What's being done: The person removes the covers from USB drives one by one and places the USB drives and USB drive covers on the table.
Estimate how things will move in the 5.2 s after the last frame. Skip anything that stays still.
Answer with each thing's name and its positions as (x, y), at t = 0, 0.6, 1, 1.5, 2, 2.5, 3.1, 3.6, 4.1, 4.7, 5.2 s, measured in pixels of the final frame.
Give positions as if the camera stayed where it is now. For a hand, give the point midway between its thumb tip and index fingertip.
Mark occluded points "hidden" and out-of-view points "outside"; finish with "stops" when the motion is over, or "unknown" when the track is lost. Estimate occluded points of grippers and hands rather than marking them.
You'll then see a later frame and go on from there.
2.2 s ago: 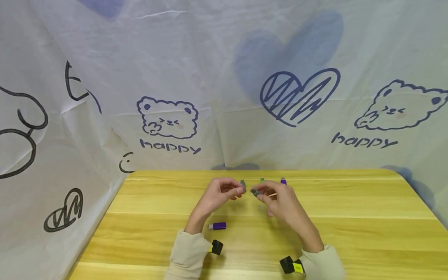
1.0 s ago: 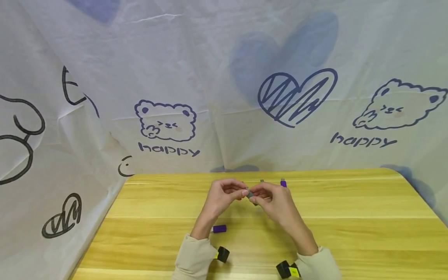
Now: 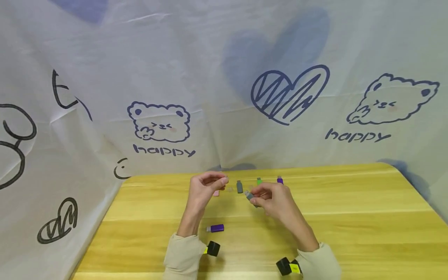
gray USB drive: (251, 198) (249, 197) (244, 206) (243, 210) stops
clear USB cover: (227, 180) (221, 180) (220, 181) (219, 183) (222, 186) (229, 198) (236, 209) stops
left hand: (228, 177) (219, 177) (218, 178) (218, 179) (221, 183) (227, 194) (235, 204) (234, 204) (225, 192) (203, 181) (193, 181)
right hand: (248, 194) (245, 193) (240, 199) (240, 203) (243, 204) (248, 194) (265, 187) (268, 186) (266, 187) (246, 191) (220, 206)

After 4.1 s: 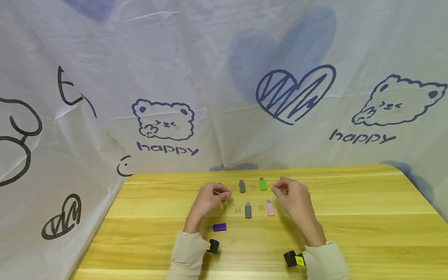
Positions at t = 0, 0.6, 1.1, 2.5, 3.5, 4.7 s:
purple USB drive: (219, 227) (219, 227) (219, 227) (219, 230) (239, 194) (240, 193)
clear USB cover: (210, 228) (210, 228) (210, 228) (212, 231) (233, 190) (234, 190)
left hand: (228, 191) (206, 180) (196, 180) (198, 184) (223, 183) (233, 185)
right hand: (269, 186) (250, 190) (223, 205) (216, 226) (236, 191) (237, 190)

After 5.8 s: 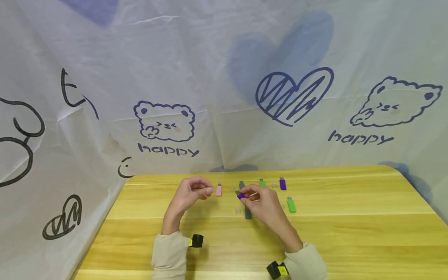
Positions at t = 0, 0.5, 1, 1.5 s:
purple USB drive: (241, 196) (230, 205) (221, 209) (220, 213)
clear USB cover: (212, 190) (205, 192) (202, 196) (202, 199)
left hand: (211, 186) (205, 188) (202, 192) (201, 195)
right hand: (239, 194) (228, 198) (220, 204) (220, 207)

